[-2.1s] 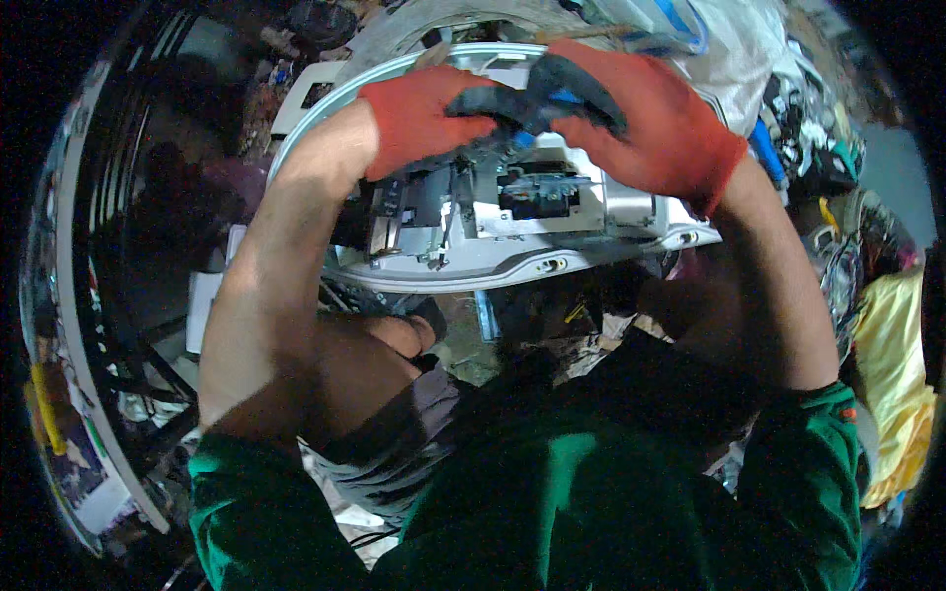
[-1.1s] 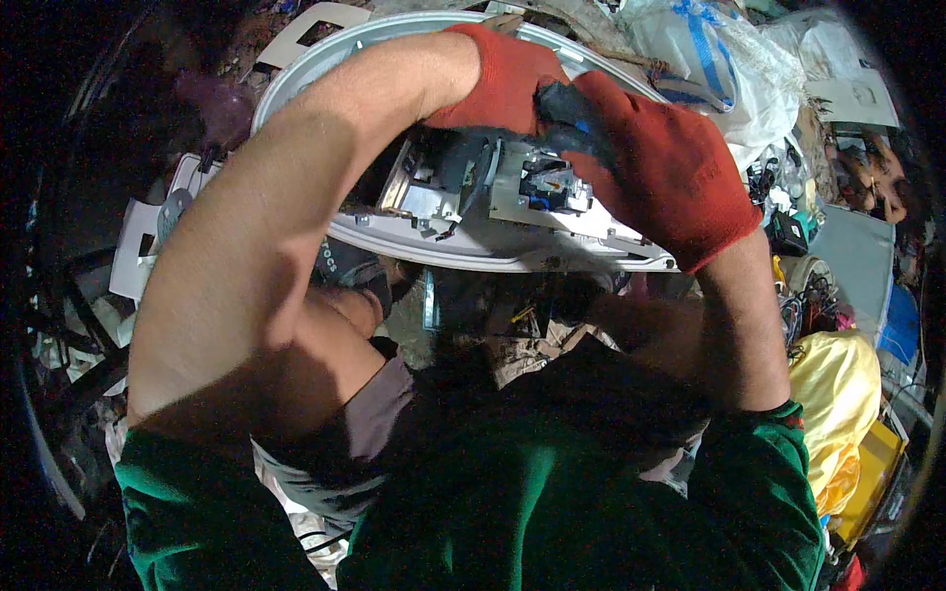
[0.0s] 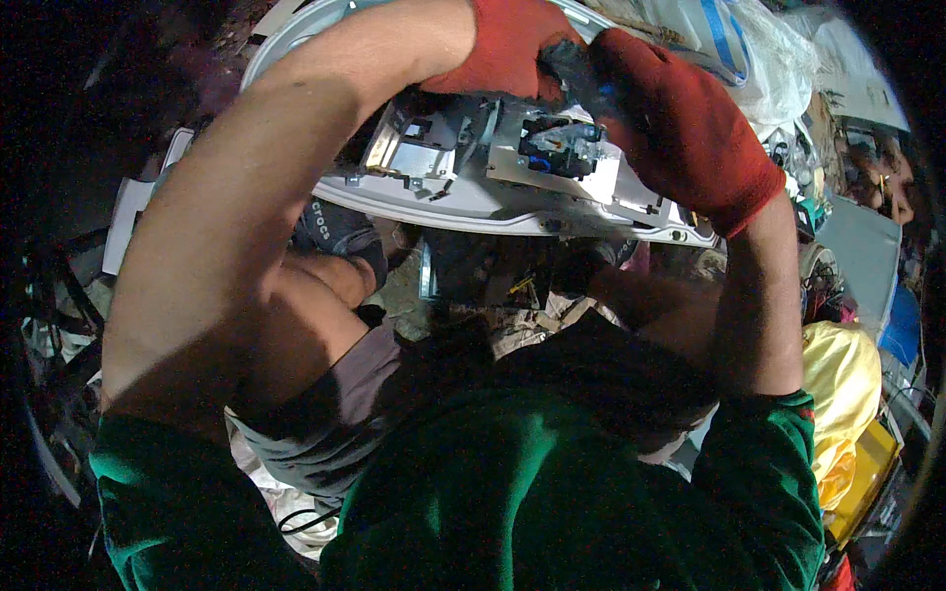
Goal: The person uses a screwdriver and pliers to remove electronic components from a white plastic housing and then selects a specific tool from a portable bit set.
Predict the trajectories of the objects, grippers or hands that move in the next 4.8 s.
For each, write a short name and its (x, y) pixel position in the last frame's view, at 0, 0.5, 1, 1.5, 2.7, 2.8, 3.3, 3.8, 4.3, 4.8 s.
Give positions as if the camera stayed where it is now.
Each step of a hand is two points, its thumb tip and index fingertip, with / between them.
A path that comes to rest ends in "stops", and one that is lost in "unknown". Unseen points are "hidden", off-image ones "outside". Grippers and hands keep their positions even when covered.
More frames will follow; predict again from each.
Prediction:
blue and black screwdriver: (597, 92) (594, 96) (597, 121) (600, 152) (581, 163) (574, 165) (568, 169) (562, 172) (622, 145) (704, 114)
left hand: (559, 101)/(557, 73) (547, 109)/(567, 70) (547, 70)/(561, 40) (568, 158)/(561, 114) (548, 147)/(532, 121) (530, 152)/(520, 127) (524, 155)/(518, 122) (515, 157)/(531, 139) (492, 146)/(489, 113) (521, 87)/(524, 67)
right hand: (613, 118)/(594, 46) (603, 125)/(573, 48) (621, 103)/(607, 45) (608, 194)/(579, 114) (599, 188)/(580, 113) (590, 197)/(574, 115) (594, 175)/(547, 123) (609, 201)/(578, 143) (609, 195)/(562, 154) (769, 165)/(772, 87)

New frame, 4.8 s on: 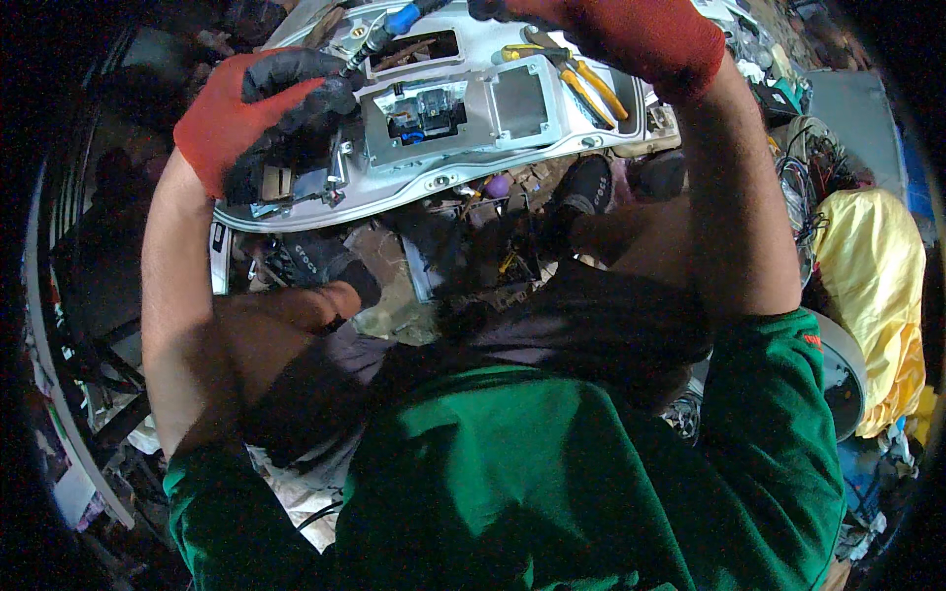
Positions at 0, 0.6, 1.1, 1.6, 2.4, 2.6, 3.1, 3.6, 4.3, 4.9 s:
blue and black screwdriver: (405, 18) (454, 73) (408, 242) (384, 287) (355, 305) (356, 306) (367, 303) (374, 314) (375, 307) (368, 263)
left hand: (322, 93)/(331, 77) (344, 112)/(338, 91) (332, 324)/(325, 284) (75, 439)/(65, 424) unknown
right hand: outside (520, 82)/(488, 41) (432, 266)/(395, 225) (410, 292)/(359, 265) (384, 322)/(338, 291) (387, 320)/(340, 289) (400, 319)/(352, 286) (403, 330)/(351, 302) (408, 320)/(356, 295) (408, 280)/(340, 232)

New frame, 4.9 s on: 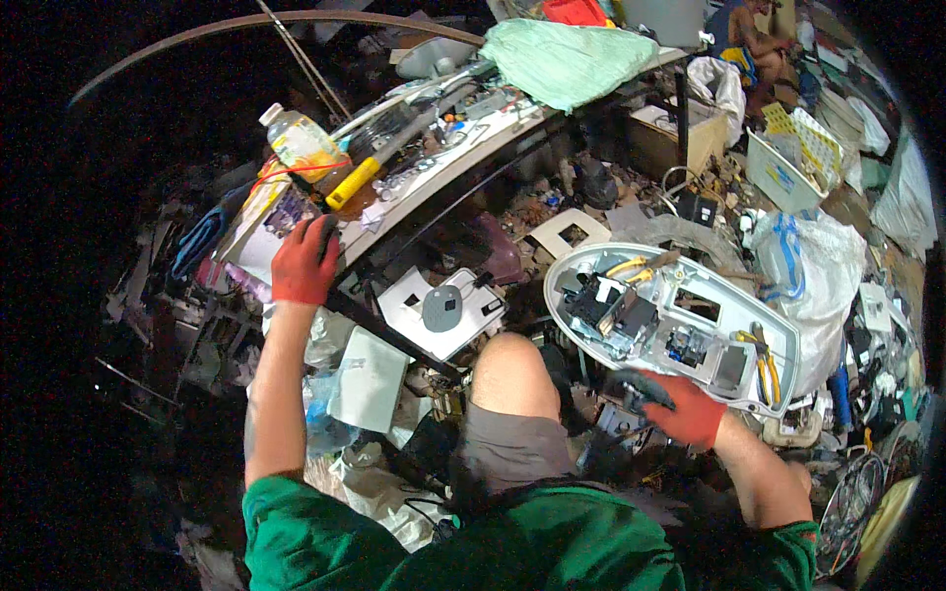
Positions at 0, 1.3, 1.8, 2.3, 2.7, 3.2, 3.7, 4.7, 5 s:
blue and black screwdriver: (636, 392) (718, 337) (709, 359) (713, 337) (717, 285) (698, 307) (694, 310) (729, 321) (698, 383)
left hand: (335, 240)/(332, 216) (674, 295)/(689, 286) (665, 327)/(678, 319) (677, 316)/(691, 303) (677, 291)/(687, 277) (680, 304)/(683, 295) (677, 308)/(688, 299) (683, 327)/(681, 319) (646, 365)/(659, 352)
right hand: (647, 411)/(634, 369) (721, 351)/(714, 311) (714, 375)/(702, 352) (726, 334)/(719, 319) (732, 289)/(731, 259) (705, 305)/(705, 275) (700, 308)/(701, 286) (745, 329)/(747, 312) (703, 409)/(701, 361)

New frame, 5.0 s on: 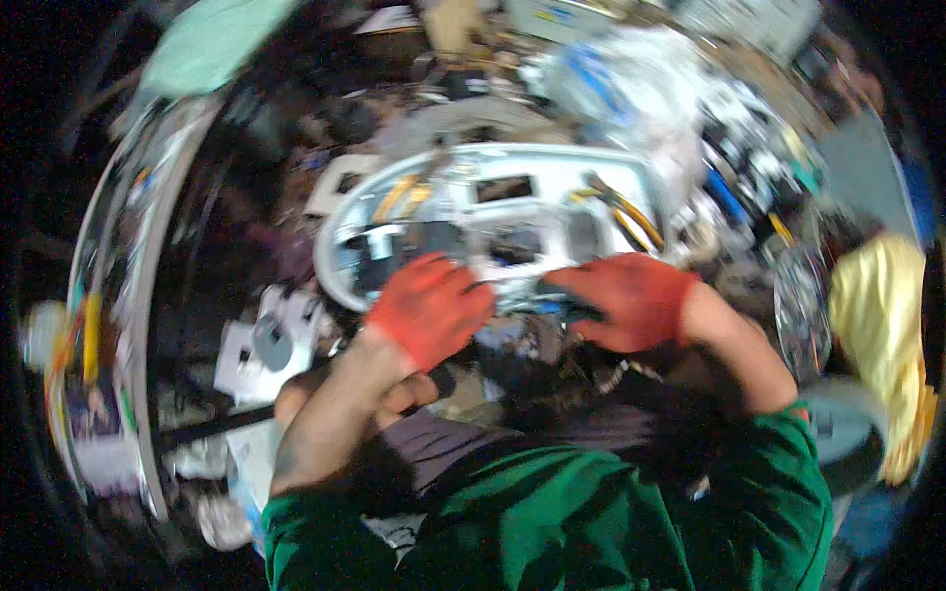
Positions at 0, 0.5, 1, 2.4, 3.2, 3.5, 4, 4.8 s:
blue and black screwdriver: (559, 307) (612, 369) (654, 421) (657, 407) hidden hidden (694, 298) (675, 429)
left hand: (482, 321)/(488, 298) (484, 462)/(506, 448) (452, 329)/(449, 303) (531, 238)/(511, 209) (398, 362)/(388, 319) (265, 427)/(204, 411) unknown
right hand: (582, 335)/(549, 279) (566, 485)/(543, 459) (656, 434)/(635, 402) (656, 414)/(643, 387) (692, 237)/(684, 217) (693, 250)/(684, 231) (707, 244)/(688, 220) (673, 386)/(677, 340)

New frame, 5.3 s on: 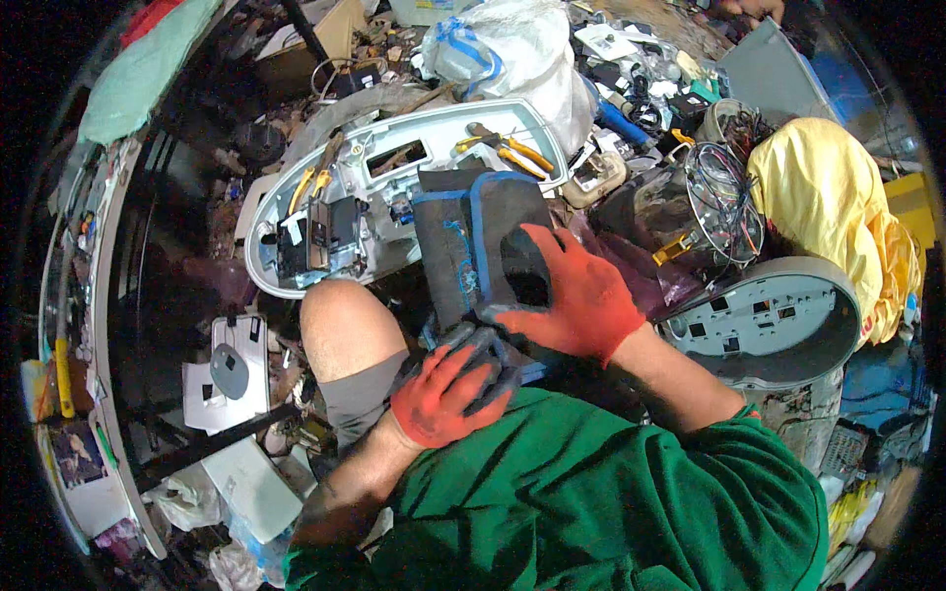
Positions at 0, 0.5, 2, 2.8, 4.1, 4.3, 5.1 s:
black bit set pouch with blue trim: (480, 259) (495, 276) (465, 308) (382, 376) (439, 314) (437, 317) (420, 295)
left hand: (486, 404)/(509, 393) (486, 405)/(512, 388) (389, 400)/(308, 355) (233, 508)/(236, 492) (297, 442)/(301, 426) (300, 425)/(263, 406) (350, 325)/(323, 276)
right hand: (506, 320)/(532, 231) (549, 286)/(559, 226) (645, 279)/(636, 251) (561, 345)/(541, 310) (684, 248)/(694, 212) (669, 248)/(673, 219) (555, 309)/(531, 250)

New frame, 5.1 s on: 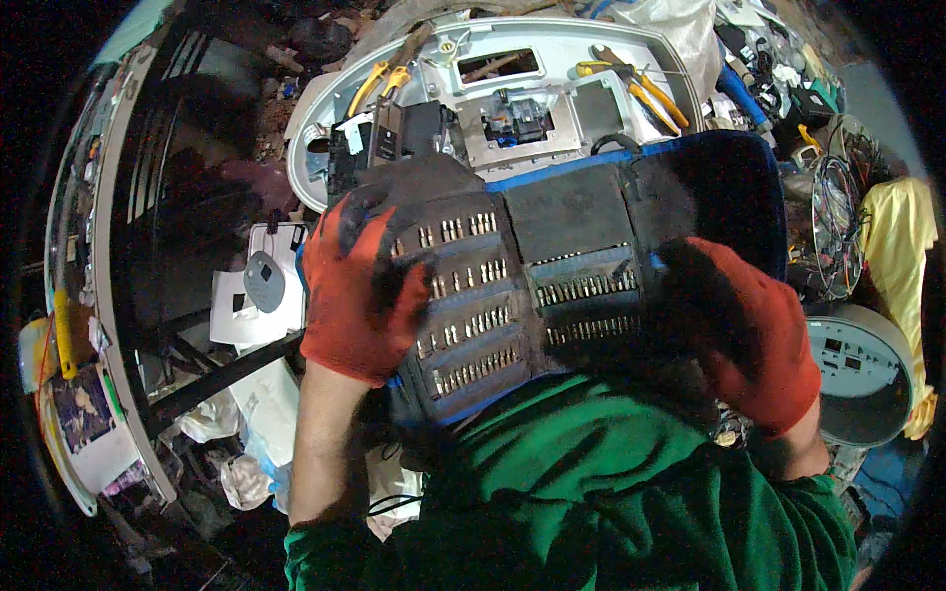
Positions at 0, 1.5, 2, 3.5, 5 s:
blue and black screwdriver: hidden (707, 263) (707, 262) hidden (552, 283)
left hand: (418, 274)/(389, 207) (453, 265)/(439, 201) (450, 267)/(434, 194) (402, 254)/(412, 210) (391, 251)/(404, 195)
right hand: (697, 330)/(692, 245) (715, 275)/(713, 225) (713, 277)/(707, 230) (714, 275)/(715, 226) (533, 313)/(528, 246)

